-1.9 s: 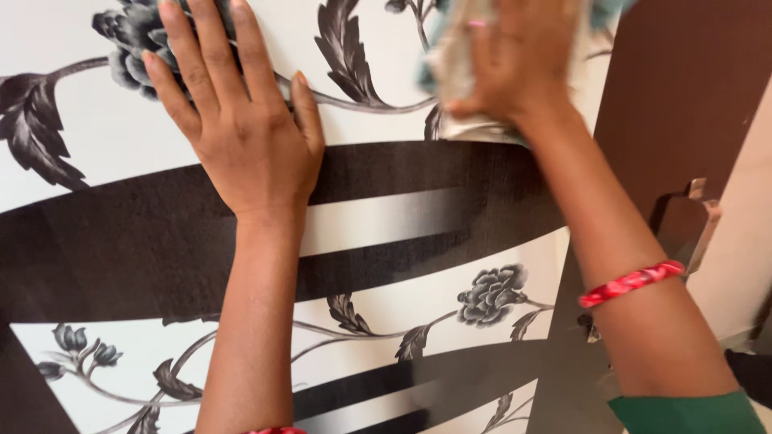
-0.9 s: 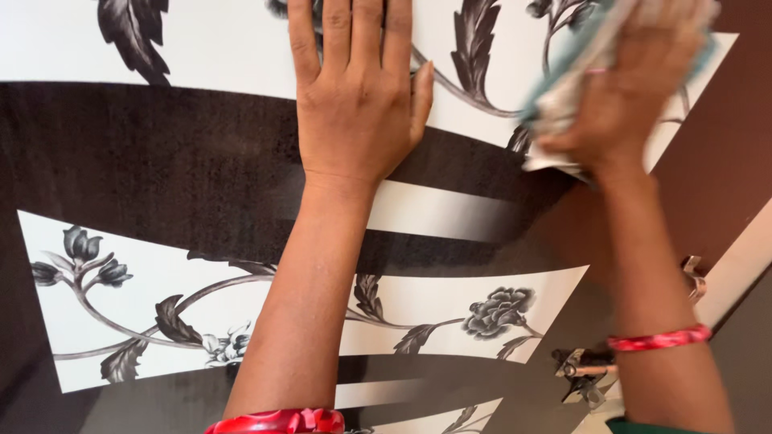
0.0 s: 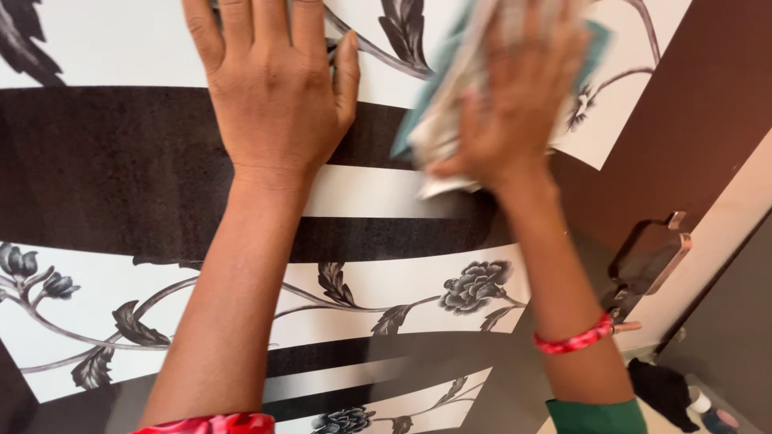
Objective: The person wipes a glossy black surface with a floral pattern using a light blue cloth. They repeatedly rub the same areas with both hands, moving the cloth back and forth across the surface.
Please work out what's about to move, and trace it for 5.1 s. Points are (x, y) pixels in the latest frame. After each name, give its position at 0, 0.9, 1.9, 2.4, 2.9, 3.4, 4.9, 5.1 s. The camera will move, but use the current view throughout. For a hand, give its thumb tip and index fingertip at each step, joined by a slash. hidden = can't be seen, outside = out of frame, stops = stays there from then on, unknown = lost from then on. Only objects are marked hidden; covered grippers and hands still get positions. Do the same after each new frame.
light blue and white cloth: (497, 84) (387, 234) (426, 147) (495, 252) (526, 255) (427, 308) (454, 286) (386, 271)
left hand: (332, 53)/outside (311, 82)/outside (331, 81)/outside (322, 95)/(298, 26) (313, 101)/(296, 24) (316, 99)/(297, 20) (342, 122)/(304, 40) (340, 124)/(305, 39)
right hand: (463, 86)/(496, 17) (347, 258)/(364, 195) (383, 162)/(417, 105) (469, 244)/(515, 212) (495, 270)/(544, 234) (393, 315)/(444, 280) (429, 286)/(470, 255) (361, 275)/(383, 231)

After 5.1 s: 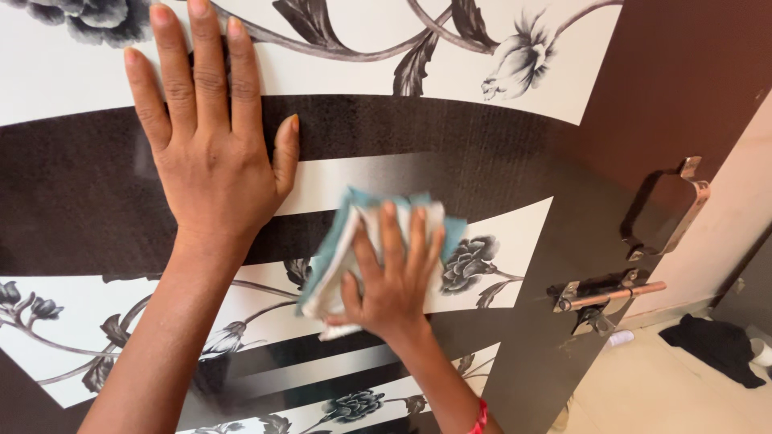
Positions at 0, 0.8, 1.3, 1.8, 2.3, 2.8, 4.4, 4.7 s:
light blue and white cloth: (374, 259) (359, 207) (444, 224) (483, 63) (375, 194) (365, 201) hidden (231, 188)
left hand: (294, 115)/(236, 25) (277, 112)/(225, 23) (274, 112)/(228, 28) (264, 113)/(221, 26) (336, 232)/(348, 181) (362, 229)/(386, 164) unknown
right hand: (351, 265)/(366, 219) (331, 219)/(340, 163) (415, 229)/(455, 176) (442, 62)/outside (304, 244)/(376, 174) (464, 140)/(505, 47) (469, 155)/(477, 75) (462, 158)/(476, 77)

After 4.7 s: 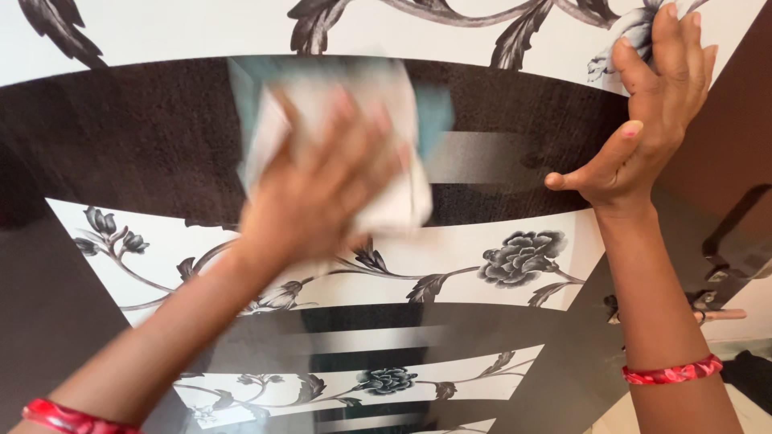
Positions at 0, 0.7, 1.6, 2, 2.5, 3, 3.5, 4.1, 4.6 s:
light blue and white cloth: (340, 147) (138, 34) (89, 81) (167, 249) (139, 13) (219, 218) (315, 56) (183, 79) (413, 79)
left hand: (378, 235)/(398, 150) (231, 72)/outside (140, 119)/(70, 7) (206, 313)/(231, 252) (223, 68)/outside (246, 290)/(287, 231) (388, 155)/(383, 42) (276, 180)/(263, 67) (466, 175)/(487, 64)
right hand: (588, 141)/(612, 55) (580, 140)/(605, 60) (610, 129)/(608, 67) (615, 125)/(614, 65) (630, 116)/(616, 63) (633, 114)/(618, 63) (638, 114)/(615, 66) stops

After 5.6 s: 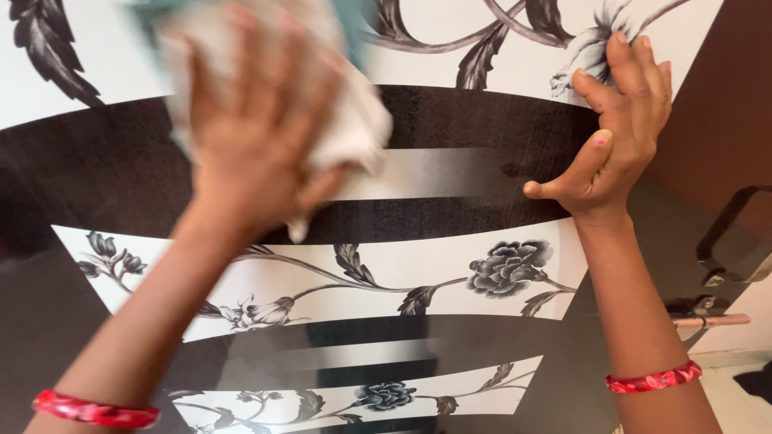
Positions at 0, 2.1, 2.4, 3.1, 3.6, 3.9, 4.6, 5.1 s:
light blue and white cloth: (265, 84) hidden (629, 2) (123, 62) (353, 59) (568, 142) (148, 132) (354, 127)
right hand: (592, 130)/(572, 85) (638, 168)/(752, 66) (663, 170)/(768, 74) (609, 189)/(697, 77) (642, 217)/(764, 135) (711, 205)/(712, 99) (711, 178)/(667, 112) (700, 181)/(647, 121)

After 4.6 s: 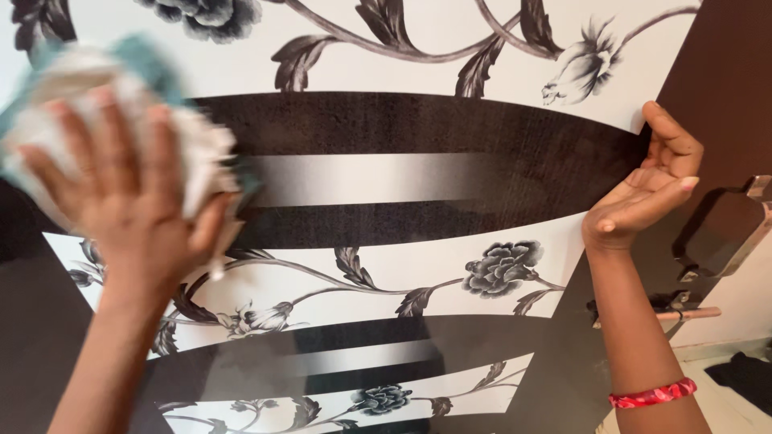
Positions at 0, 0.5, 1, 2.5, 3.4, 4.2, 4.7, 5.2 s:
light blue and white cloth: (127, 145) (348, 137) (366, 213) (174, 298) (335, 277) (483, 282) (129, 325) (302, 274)
left hand: (232, 186)/(166, 113) (426, 194)/(398, 112) (420, 268)/(412, 199) (254, 335)/(209, 275) (385, 328)/(383, 263) (483, 337)/(519, 284) (214, 362)/(184, 303) (370, 319)/(354, 260)
right hand: (698, 186)/(652, 122) (687, 190)/(634, 130) (594, 218)/(616, 143) (567, 159)/(584, 101) (551, 170)/(583, 104) (584, 194)/(649, 108) (573, 190)/(623, 112) (557, 199)/(614, 111)

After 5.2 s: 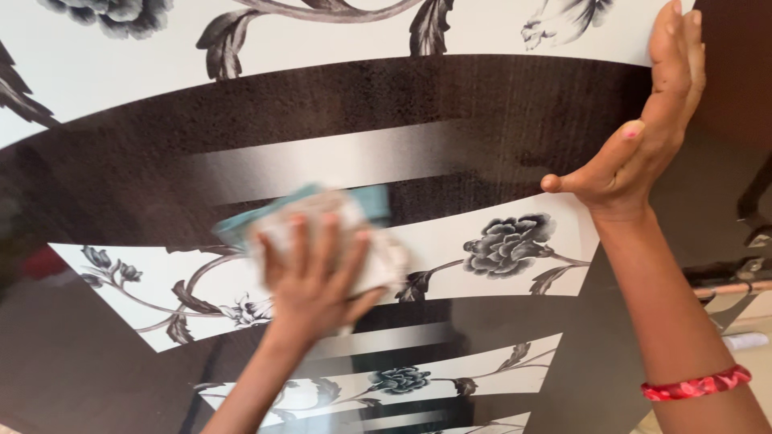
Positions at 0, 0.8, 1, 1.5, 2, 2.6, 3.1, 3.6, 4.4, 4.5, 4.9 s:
light blue and white cloth: (316, 247) (377, 239) (210, 264) (203, 243) (458, 200) (41, 91) (465, 42) (514, 29) outside outside outside
left hand: (388, 289)/(365, 231) (426, 292)/(421, 227) (293, 298)/(250, 243) (302, 278)/(241, 225) (494, 261)/(510, 187) (151, 98)/outside (551, 127)/outside (536, 133)/(534, 34) (308, 43)/outside stops
right hand: (579, 152)/(658, 31) (592, 152)/(654, 44) (579, 154)/(642, 49) (585, 151)/(641, 45) (597, 145)/(643, 51) (605, 145)/(644, 50) (643, 126)/(661, 44) (473, 187)/(538, 25) outside outside (719, 28)/outside

